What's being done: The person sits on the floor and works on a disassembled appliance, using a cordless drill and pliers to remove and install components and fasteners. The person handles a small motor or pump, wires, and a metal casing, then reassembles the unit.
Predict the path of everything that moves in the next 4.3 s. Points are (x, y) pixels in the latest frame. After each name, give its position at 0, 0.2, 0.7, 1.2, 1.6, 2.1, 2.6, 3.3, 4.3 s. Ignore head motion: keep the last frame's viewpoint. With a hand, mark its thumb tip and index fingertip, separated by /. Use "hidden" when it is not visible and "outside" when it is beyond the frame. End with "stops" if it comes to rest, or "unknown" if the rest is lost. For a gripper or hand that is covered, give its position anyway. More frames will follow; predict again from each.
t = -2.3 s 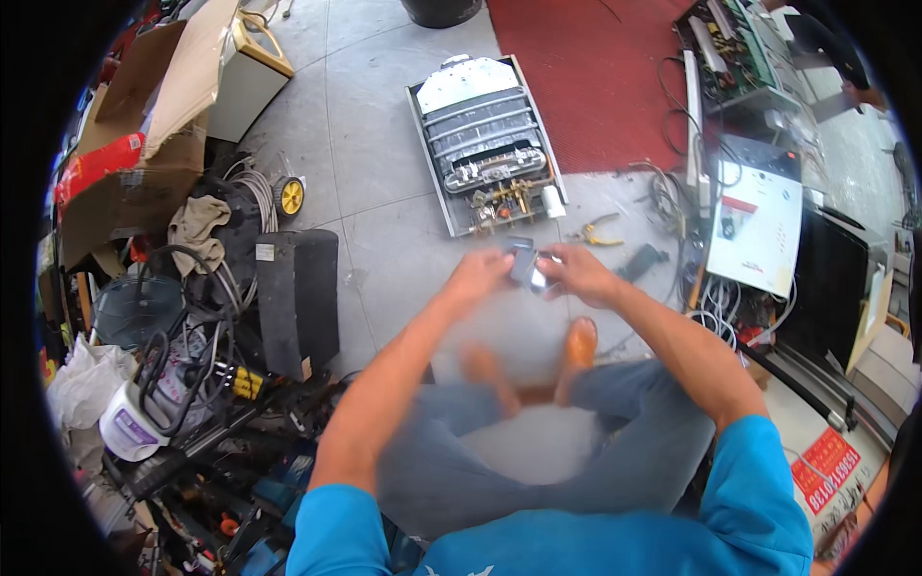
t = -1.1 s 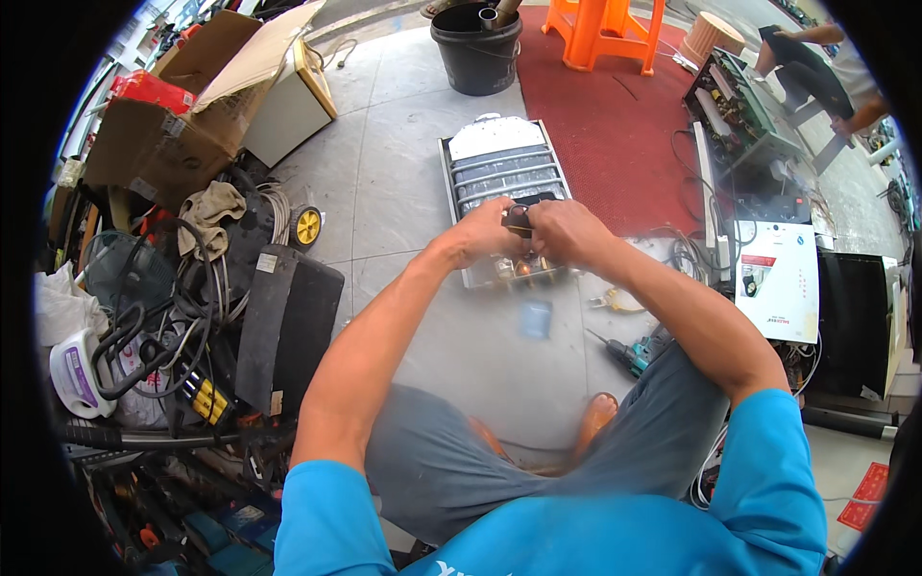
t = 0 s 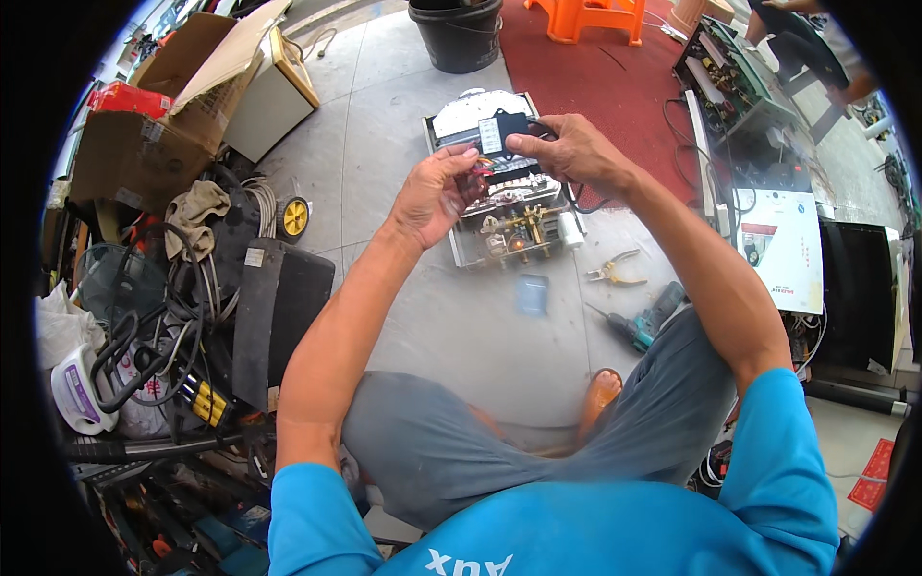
black igniter module with wires: (503, 134) (504, 143) (560, 161) (571, 207) (546, 234) (536, 197) (508, 201) (525, 209) (482, 325)
left hand: (471, 154)/(482, 144) (478, 153)/(488, 143) (445, 219)/(444, 249) (471, 350)/(475, 363) (477, 354)/(479, 364) (442, 333)/(448, 340) (466, 242)/(471, 230) (427, 327)/(431, 336) (483, 311)/(485, 311)
right hand: (508, 144)/(525, 155) (512, 160)/(530, 178) (577, 144)/(585, 165) (583, 187)/(594, 199) (548, 212)/(562, 229) (549, 171)/(554, 188) (524, 176)/(535, 198) (534, 186)/(545, 202) (491, 291)/(505, 311)

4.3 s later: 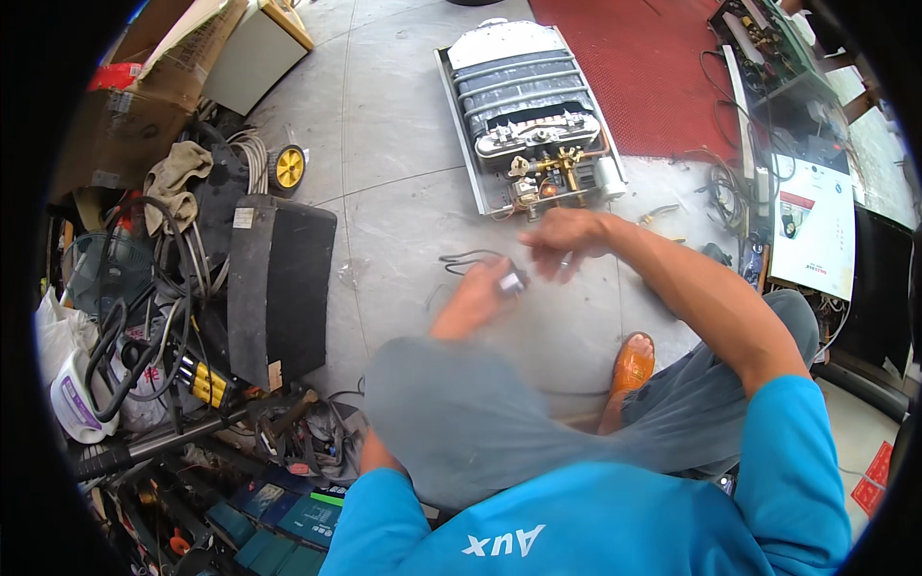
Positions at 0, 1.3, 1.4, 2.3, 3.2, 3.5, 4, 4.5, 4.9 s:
black igniter module with wires: (510, 282) (472, 267) (470, 265) (468, 255) (475, 250) (478, 253) (476, 257) stops
blue-grey metal mounting plate: (563, 265) (501, 248) (501, 247) (482, 241) (489, 244) (487, 248) stops
left hand: (512, 266)/(513, 265) (456, 256)/(467, 255) (452, 258)/(465, 256) (461, 253)/(454, 244) (465, 248)/(466, 238) (466, 252)/(465, 244) (469, 256)/(467, 245) stops
right hand: (523, 243)/(540, 267) (514, 247)/(512, 250) (515, 247)/(511, 252) (491, 264)/(474, 266) (490, 266)/(496, 231) (492, 269)/(490, 236) (492, 273)/(487, 242) stops

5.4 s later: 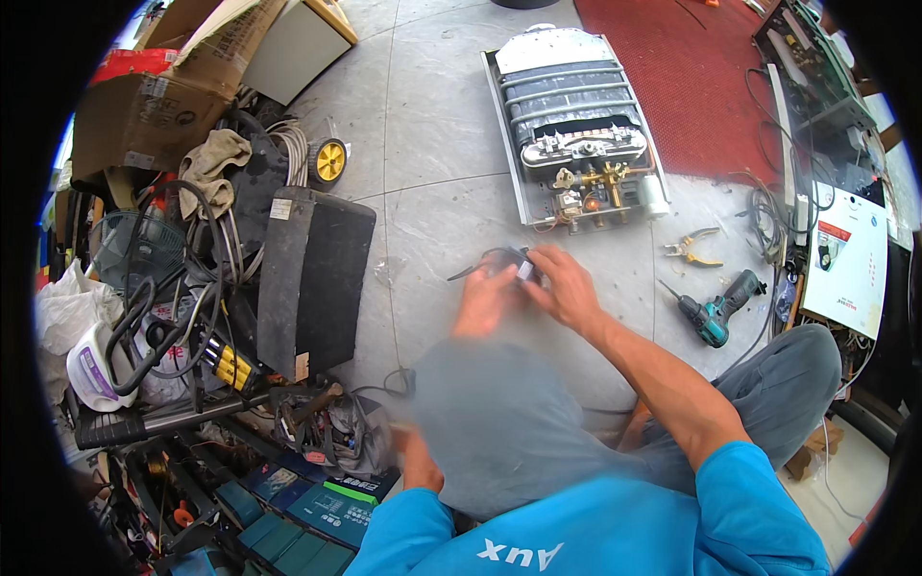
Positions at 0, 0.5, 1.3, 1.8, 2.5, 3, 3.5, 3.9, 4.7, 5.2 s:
black igniter module with wires: (517, 269) (536, 275) (557, 289) (557, 287) (559, 284) (552, 289) (554, 295) (554, 296) (531, 295) (520, 278)
blue-grey metal mounting plate: (526, 262) (545, 267) (572, 284) (571, 284) (570, 282) (561, 284) (563, 289) (563, 290) (543, 292) (528, 272)
left hand: (513, 267)/(511, 254) (537, 269)/(533, 261) (554, 282)/(547, 269) (555, 279)/(547, 265) (558, 280)/(550, 267) (556, 287)/(548, 271) (560, 295)/(553, 280) (558, 294)/(552, 282) (529, 287)/(528, 274) (516, 273)/(518, 263)
right hand: (529, 286)/(531, 255) (616, 263)/(614, 262) (581, 269)/(582, 272) (577, 271)/(574, 269) (579, 268)/(576, 269) (574, 277)/(574, 278) (573, 285)/(579, 287) (572, 287)/(578, 289) (722, 313)/(710, 296) (747, 292)/(728, 271)

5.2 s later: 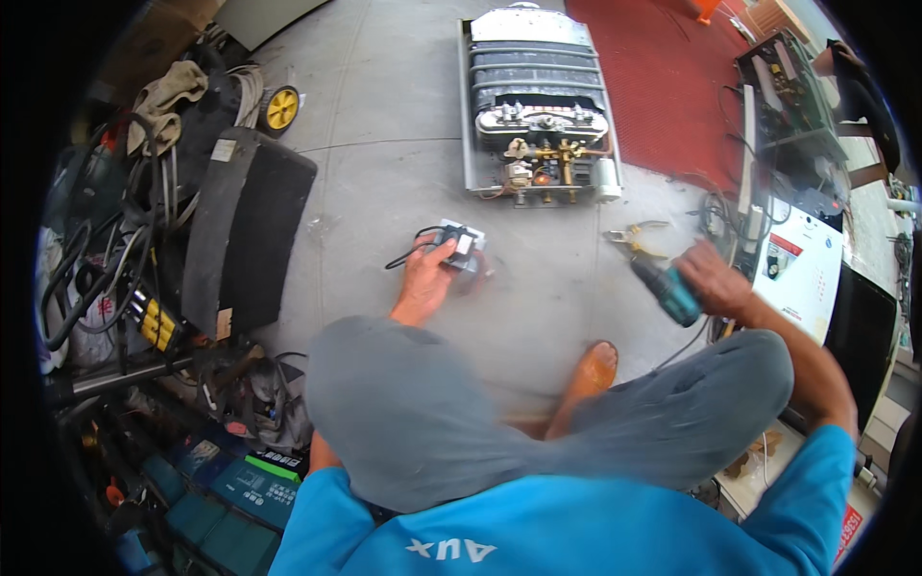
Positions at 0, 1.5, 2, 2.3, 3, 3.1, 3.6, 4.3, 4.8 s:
black igniter module with wires: (458, 246) (478, 231) (481, 232) (483, 233) (485, 238) stops
blue-grey metal mounting plate: (467, 240) (484, 221) (486, 221) (489, 222) (492, 227) stops
teal and black cordless drill: (674, 288) (528, 298) (528, 295) (529, 295) (521, 295) stops
left hand: (454, 240)/(458, 231) (468, 225)/(476, 213) (476, 227)/(479, 215) (478, 228)/(480, 216) (483, 235)/(483, 221) stops
right hand: (692, 287)/(674, 264) (564, 316)/(535, 274) (562, 314)/(538, 281) (562, 314)/(542, 284) (553, 318)/(562, 295) (552, 318)/(561, 294) (548, 317)/(556, 293) stops

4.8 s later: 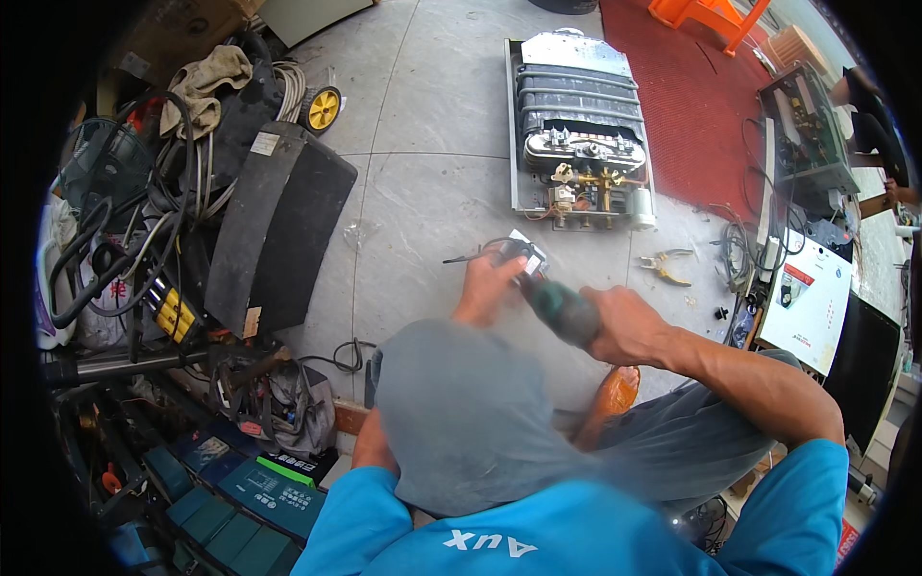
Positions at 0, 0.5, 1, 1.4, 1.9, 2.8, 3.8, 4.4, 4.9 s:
black igniter module with wires: (521, 259) (520, 283) (494, 265) (478, 299) (468, 292) hidden hidden (462, 293) (463, 291)
blue-grey metal mounting plate: (530, 251) (521, 257) (510, 264) (489, 299) hidden hidden hidden (472, 288) (472, 287)
teal and black cordless drill: (569, 312) (583, 350) (620, 289) (605, 284) (617, 255) (627, 255) (604, 264) (532, 288) (528, 287)
left hand: (522, 260)/(520, 245) (523, 294)/(514, 280) (492, 254)/(492, 243) (480, 287)/(476, 283) (468, 280)/(462, 269) (496, 241)/(501, 237) (480, 241)/(491, 241) (465, 313)/(452, 286) (476, 302)/(459, 280)
right hand: (585, 335)/(588, 314) (605, 329)/(597, 317) (611, 324)/(623, 305) (598, 317)/(609, 312) (594, 287)/(603, 283) (605, 288)/(612, 283) (587, 302)/(591, 295) (540, 316)/(550, 312) (534, 315)/(548, 310)

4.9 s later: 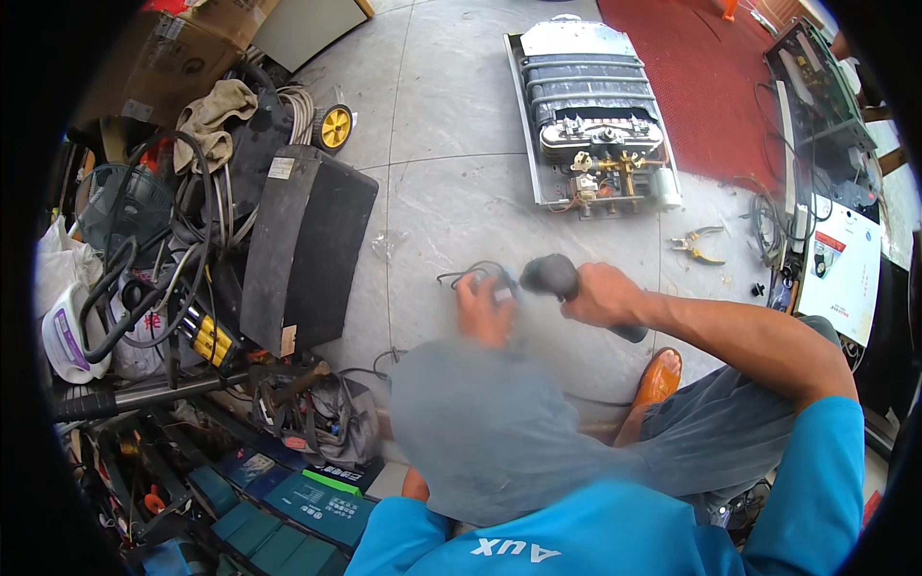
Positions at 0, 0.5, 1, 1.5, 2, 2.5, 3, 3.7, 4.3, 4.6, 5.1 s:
black igniter module with wires: (497, 291) (502, 295) (499, 298) (501, 296) (514, 292) (545, 256) (596, 174) (522, 216) (562, 167) (557, 174) (619, 122)
blue-grey metal mounting plate: (506, 287) (511, 290) (510, 290) (512, 288) (523, 289) (559, 254) (614, 167) (545, 217) hidden hidden hidden
teal and black cordless drill: (560, 281) (560, 278) (566, 275) (564, 279) (678, 247) (723, 343) (714, 346) stops
left hand: (510, 301)/(492, 280) (511, 293)/(508, 286) (507, 293)/(506, 283) (509, 294)/(508, 280) (518, 290)/(516, 278) (522, 250)/(542, 241) (584, 182)/(588, 155) (516, 230)/(517, 200) (542, 148)/(562, 136) (530, 176)/(526, 166) (577, 226)/(578, 221)
right hand: (569, 309)/(582, 303) (569, 307)/(581, 301) (571, 303)/(583, 300) (577, 304)/(585, 300) (703, 276)/(699, 264) (741, 362)/(747, 348) (731, 240)/(713, 202) (610, 250)/(607, 251) (555, 187)/(575, 197) (550, 189)/(572, 205) (638, 136)/(647, 165)

